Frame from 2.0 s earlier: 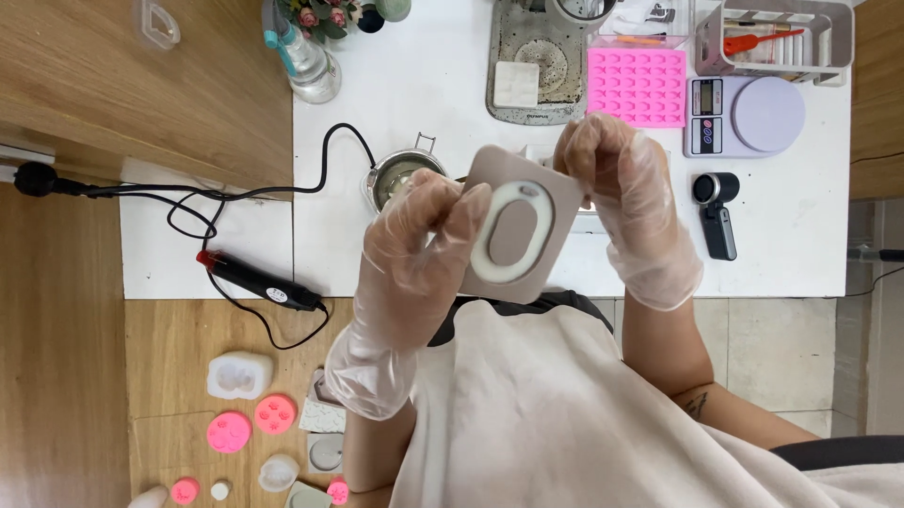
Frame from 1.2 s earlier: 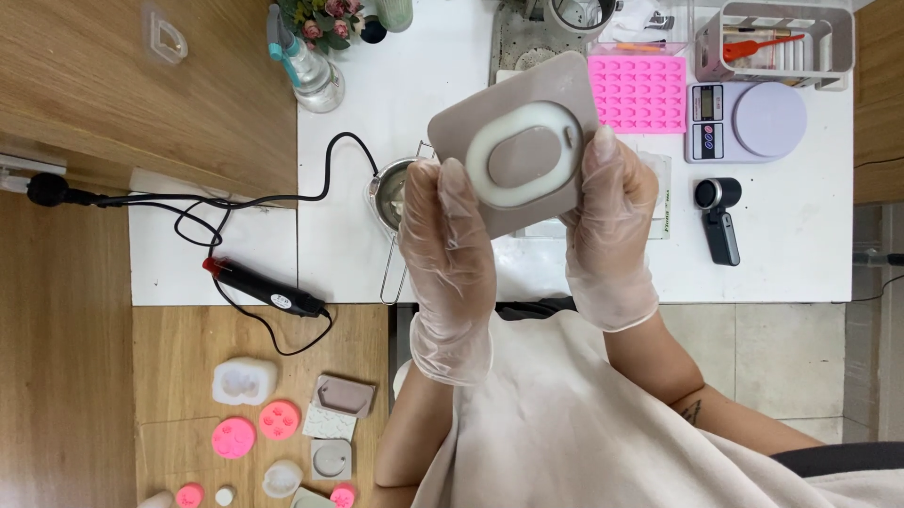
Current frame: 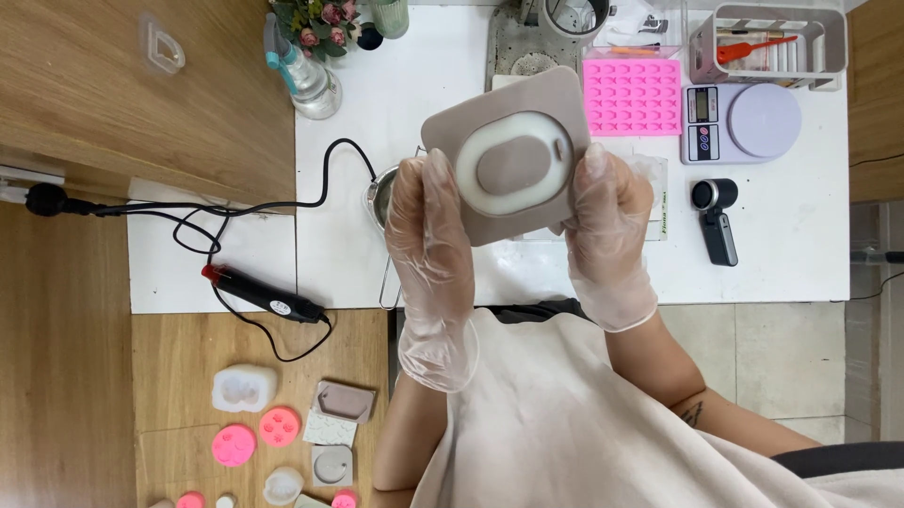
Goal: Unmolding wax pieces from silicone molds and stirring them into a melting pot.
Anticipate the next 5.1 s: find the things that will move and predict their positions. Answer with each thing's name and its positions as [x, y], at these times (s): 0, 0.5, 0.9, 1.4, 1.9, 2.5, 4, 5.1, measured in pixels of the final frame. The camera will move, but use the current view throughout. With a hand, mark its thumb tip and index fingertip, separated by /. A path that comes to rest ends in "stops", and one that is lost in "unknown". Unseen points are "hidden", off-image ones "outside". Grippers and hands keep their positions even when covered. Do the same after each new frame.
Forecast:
taupe square silicone mold with white oval wax ring: [508, 158] [509, 193] [505, 198] [503, 192] [499, 194] [497, 195] [493, 178] [470, 149]
left hand: [439, 166]/[465, 188] [472, 134]/[480, 184] [449, 147]/[462, 188] [451, 139]/[462, 177] [446, 139]/[458, 178] [441, 139]/[457, 180] [434, 158]/[454, 191] [424, 181]/[417, 154]
right hand: [595, 155]/[577, 211] [552, 126]/[562, 181] [549, 123]/[555, 186] [546, 124]/[556, 182] [537, 125]/[542, 182] [536, 128]/[542, 184] [549, 125]/[536, 160] [541, 142]/[524, 171]

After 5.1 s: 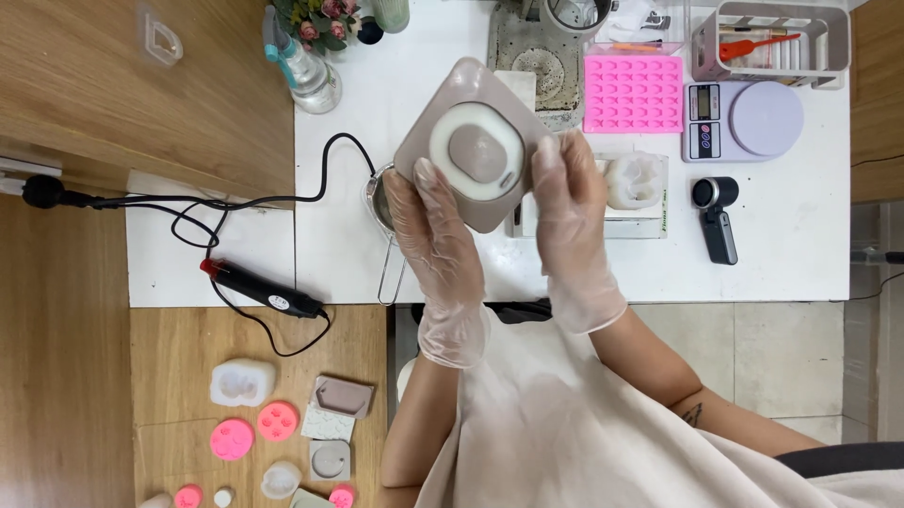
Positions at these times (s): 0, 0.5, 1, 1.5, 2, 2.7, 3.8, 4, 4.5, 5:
taupe square silicone mold with white oval wax ring: [473, 147] [489, 178] [493, 180] [489, 190] [500, 200] [506, 205] [490, 166] [491, 172] stops
left hand: [426, 179]/[420, 152] [439, 176]/[425, 152] [432, 182]/[427, 151] [424, 144]/[442, 173] [462, 140]/[456, 177] [466, 141]/[464, 163] [435, 146]/[443, 172] [429, 149]/[446, 175] [428, 147]/[445, 180] [427, 150]/[442, 170]
right hand: [545, 140]/[527, 169] [526, 126]/[519, 160] [542, 132]/[530, 155] [525, 148]/[534, 184] [511, 137]/[525, 173] [515, 144]/[536, 179] [537, 126]/[535, 162] [542, 126]/[538, 163] [542, 126]/[541, 164] [549, 123]/[549, 162]

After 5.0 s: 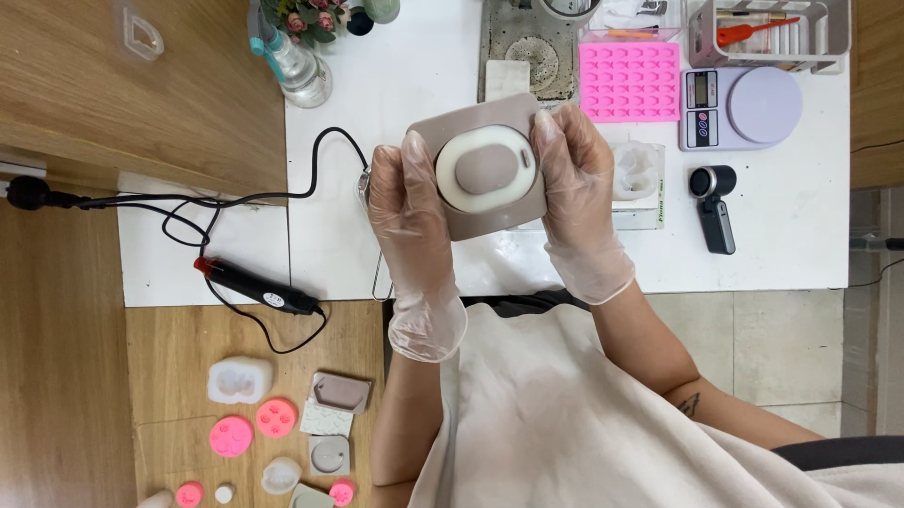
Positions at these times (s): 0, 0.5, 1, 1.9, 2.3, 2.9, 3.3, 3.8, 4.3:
taupe square silicone mold with white oval wax ring: [483, 168] [465, 127] [500, 173] [488, 180] [484, 184] [486, 186] [486, 190] [491, 182] [482, 181]
left hand: [416, 146]/[432, 165] [429, 165]/[433, 194] [440, 147]/[432, 149] [440, 143]/[450, 172] [435, 144]/[446, 176] [435, 141]/[449, 175] [437, 144]/[448, 179] [443, 144]/[454, 171] [487, 196]/[468, 174]
right hand: [539, 115]/[540, 155] [555, 127]/[538, 125] [542, 140]/[522, 146] [525, 121]/[514, 156] [516, 121]/[510, 163] [521, 123]/[514, 168] [522, 123]/[519, 171] [523, 117]/[519, 163] [490, 186]/[486, 126]

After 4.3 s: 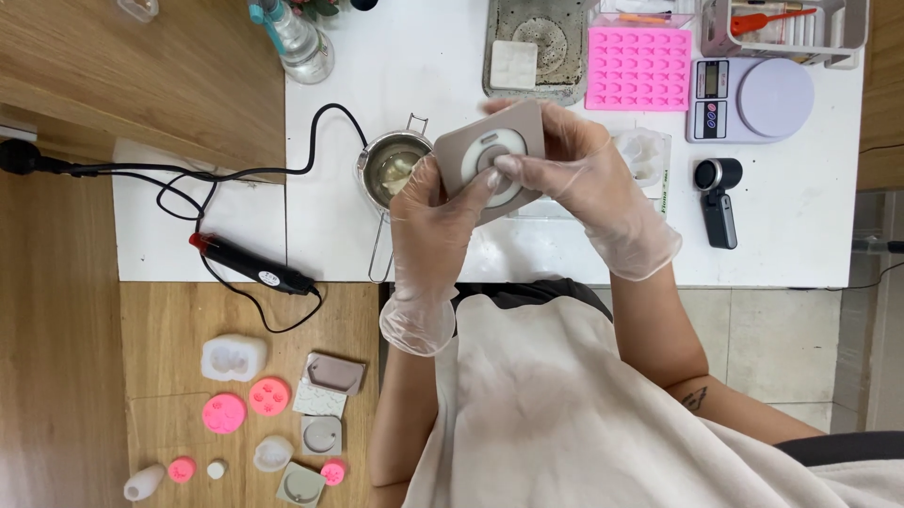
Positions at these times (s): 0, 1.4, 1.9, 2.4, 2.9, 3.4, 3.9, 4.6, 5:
left hand: [496, 179]/[477, 155] [496, 178]/[470, 159] [489, 174]/[465, 158] [483, 171]/[458, 153] [479, 170]/[458, 155] [494, 165]/[474, 145] [494, 167]/[476, 146] [525, 184]/[447, 90] [525, 188]/[442, 87]
right hand: [501, 167]/[498, 105] [494, 172]/[497, 137] [485, 167]/[491, 132] [481, 166]/[490, 132] [484, 165]/[491, 134] [485, 156]/[492, 124] [511, 157]/[512, 119] [520, 169]/[512, 143] [521, 179]/[512, 141]

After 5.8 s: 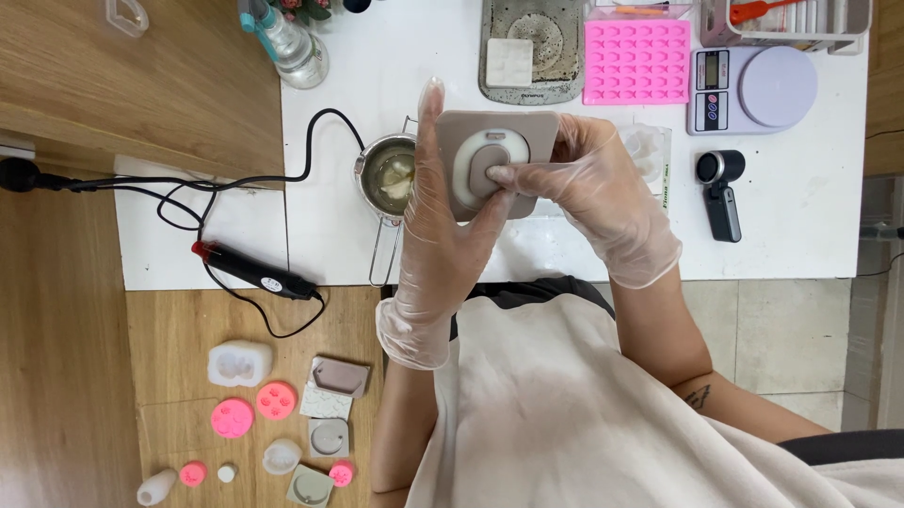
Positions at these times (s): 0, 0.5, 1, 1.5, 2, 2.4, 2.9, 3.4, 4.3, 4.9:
taupe square silicone mold with white oval wax ring: [490, 167] [494, 148] [489, 145] [493, 140] [512, 167] [482, 231] [320, 269] [335, 264] [396, 249] [409, 246]
left hand: [514, 191]/[435, 100] [497, 178]/[441, 120] [466, 176]/[441, 119] [483, 183]/[457, 132] [515, 192]/[484, 146] [480, 243]/[461, 227] [319, 288]/[310, 275] [333, 282]/[323, 266] [398, 263]/[386, 243] [412, 259]/[397, 235]
right hand: [503, 184]/[498, 146] [514, 137]/[512, 130] [489, 160]/[516, 70] [494, 142]/[518, 67] [526, 138]/[516, 102] [515, 191]/[496, 185] [456, 235]/[459, 220] [438, 223]/[452, 207] [460, 222]/[454, 208] [415, 260]/[411, 236]

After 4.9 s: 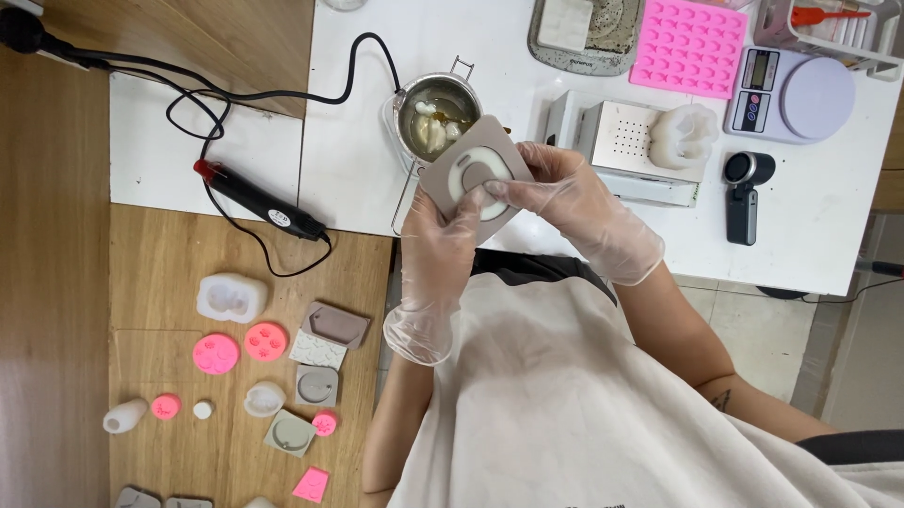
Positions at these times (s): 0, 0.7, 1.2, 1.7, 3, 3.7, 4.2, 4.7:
taupe square silicone mold with white oval wax ring: [477, 181] [481, 177] [491, 174] [503, 168] [485, 144] [497, 164] [494, 164] [492, 157]
left hand: [476, 195]/[463, 167] [486, 194]/[465, 165] [496, 190]/[478, 160] [503, 181]/[482, 164] [488, 160]/[465, 143] [495, 160]/[473, 126] [486, 173]/[463, 133] [485, 164]/[466, 135]
right hand: [484, 195]/[483, 169] [480, 184]/[495, 173] [503, 178]/[504, 168] [512, 184]/[510, 160] [507, 170]/[511, 137] [519, 186]/[513, 151] [505, 181]/[509, 163] [503, 167]/[507, 153]

